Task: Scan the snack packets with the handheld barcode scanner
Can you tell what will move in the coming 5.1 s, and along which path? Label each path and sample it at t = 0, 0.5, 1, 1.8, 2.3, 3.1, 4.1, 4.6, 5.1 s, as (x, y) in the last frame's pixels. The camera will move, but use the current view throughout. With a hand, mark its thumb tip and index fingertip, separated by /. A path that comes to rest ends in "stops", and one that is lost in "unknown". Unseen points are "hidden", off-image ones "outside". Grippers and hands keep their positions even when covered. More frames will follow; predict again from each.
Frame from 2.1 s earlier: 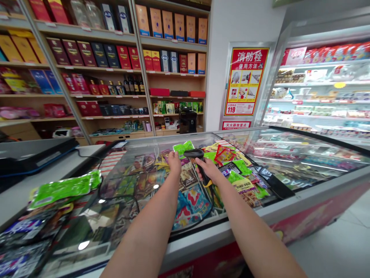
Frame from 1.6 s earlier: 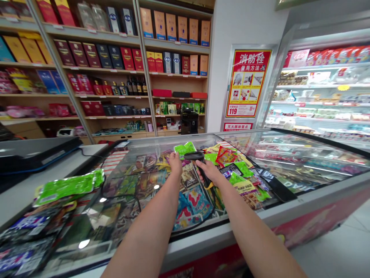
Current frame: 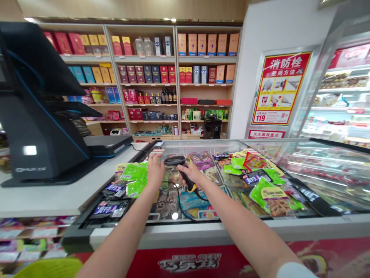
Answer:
black handheld barcode scanner: (179, 164) (235, 153) (233, 154) (217, 158) (216, 160) (201, 156) (173, 160) (225, 152) (229, 149)
green snack packet: hidden (218, 157) (212, 155) (203, 151) (204, 153) (183, 150) (139, 174) stops
left hand: (162, 161)/(162, 156) (224, 163)/(219, 163) unknown
right hand: (176, 166)/(179, 170) (233, 152)/(233, 159) (230, 153)/(231, 161) (215, 160)/(219, 164) (214, 162)/(219, 167) (199, 158)/(202, 163) (170, 161)/(173, 165) (222, 152)/(223, 160) (226, 150)/(227, 156)

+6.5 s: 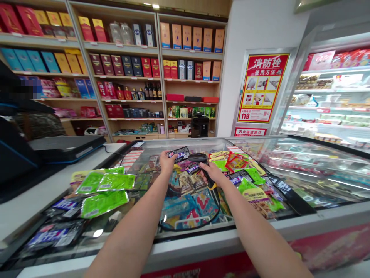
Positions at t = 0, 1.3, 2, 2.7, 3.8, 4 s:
black handheld barcode scanner: (200, 161) (132, 171) (208, 153) (207, 157) (205, 159) (203, 158)
black and purple snack packet: (179, 154) hidden (96, 181) stops
black and purple snack packet: hidden hidden (196, 165) (185, 153) (184, 154) (183, 155)
left hand: (177, 154)/(171, 152) (103, 166)/(101, 158) (194, 171)/(188, 165) (184, 155)/(179, 154) stops
right hand: (197, 163)/(202, 169) (126, 174)/(132, 178) (205, 154)/(207, 161) (204, 158)/(206, 163) (203, 161)/(207, 168) (201, 158)/(203, 165)

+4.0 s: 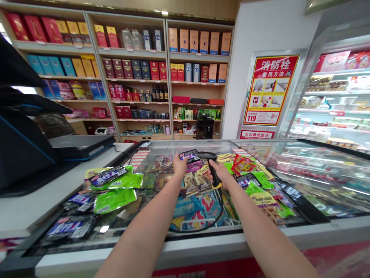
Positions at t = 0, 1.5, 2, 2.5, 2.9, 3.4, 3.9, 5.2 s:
black handheld barcode scanner: (209, 159) (171, 160) (214, 155) (209, 160) (207, 163) (206, 162) (175, 162) (205, 155)
black and purple snack packet: (189, 156) (102, 174) stops
yellow-topped brown snack packet: hidden hidden (204, 171) (189, 158) (188, 157) (188, 158) (158, 160) (101, 191)
left hand: (187, 156)/(184, 154) (157, 163)/(156, 161) (204, 166)/(199, 166) (181, 155)/(182, 156) (180, 155)/(181, 156) (180, 155)/(181, 155) (150, 156)/(151, 157) (189, 163)/(188, 161)
right hand: (207, 159)/(209, 166) (168, 161)/(172, 167) (211, 155)/(212, 162) (206, 162)/(210, 167) (205, 164)/(209, 169) (203, 163)/(206, 169) (173, 163)/(177, 168) (202, 155)/(204, 162)

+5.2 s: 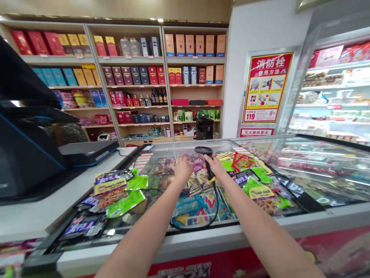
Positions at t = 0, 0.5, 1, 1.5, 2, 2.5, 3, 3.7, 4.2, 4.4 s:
black handheld barcode scanner: (205, 154) (217, 154) (216, 155) (210, 160) (209, 162) (191, 162) (157, 174) (201, 158) (226, 154) (227, 156)
green snack packet: hidden hidden hidden (197, 151) (198, 151) (170, 156) (121, 177) (134, 185) stops
right hand: (202, 155)/(205, 161) (215, 155)/(215, 161) (213, 157)/(216, 163) (208, 163)/(212, 167) (208, 164)/(211, 168) (189, 165)/(194, 170) (154, 178)/(160, 180) (199, 160)/(202, 166) (224, 155)/(225, 162) (225, 157)/(224, 163)

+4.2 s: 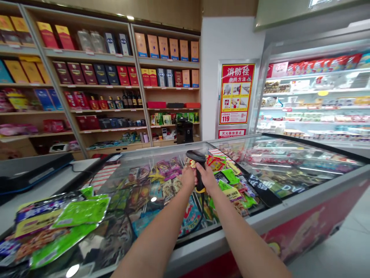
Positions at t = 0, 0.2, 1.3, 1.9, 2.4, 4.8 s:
black handheld barcode scanner: (197, 161) (198, 163) (181, 171) (181, 173) (168, 173) (201, 154)
yellow-topped red snack packet: hidden (192, 165) (163, 164) (162, 164) (150, 162) (55, 200)
right hand: (195, 163)/(197, 169) (196, 164)/(196, 170) (179, 176)/(183, 178) (178, 177)/(184, 181) (165, 175)/(170, 179) (198, 154)/(199, 162)

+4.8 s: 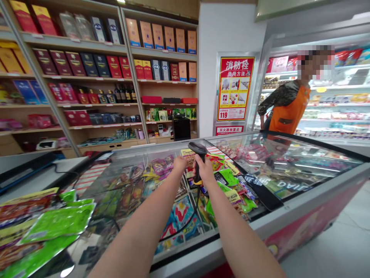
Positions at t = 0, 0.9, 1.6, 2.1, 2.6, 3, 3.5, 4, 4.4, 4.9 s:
black handheld barcode scanner: (198, 153) (178, 170) (177, 172) (151, 177) (81, 213) (78, 214) (168, 164) (190, 160) (184, 167) (180, 172)
yellow-topped brown snack packet: hidden (157, 163) (156, 165) (112, 180) (2, 263) outside stops
black and purple snack packet: hidden hidden hidden hidden hidden (187, 188) (177, 180) (169, 173) (162, 167) (158, 166)
right hand: (194, 154)/(196, 162) (175, 175)/(181, 178) (174, 177)/(180, 180) (147, 184)/(156, 186) (71, 224)/(91, 221) (69, 226)/(90, 223) (165, 168)/(169, 175) (187, 164)/(188, 170) (180, 170)/(185, 175) (177, 176)/(183, 181)

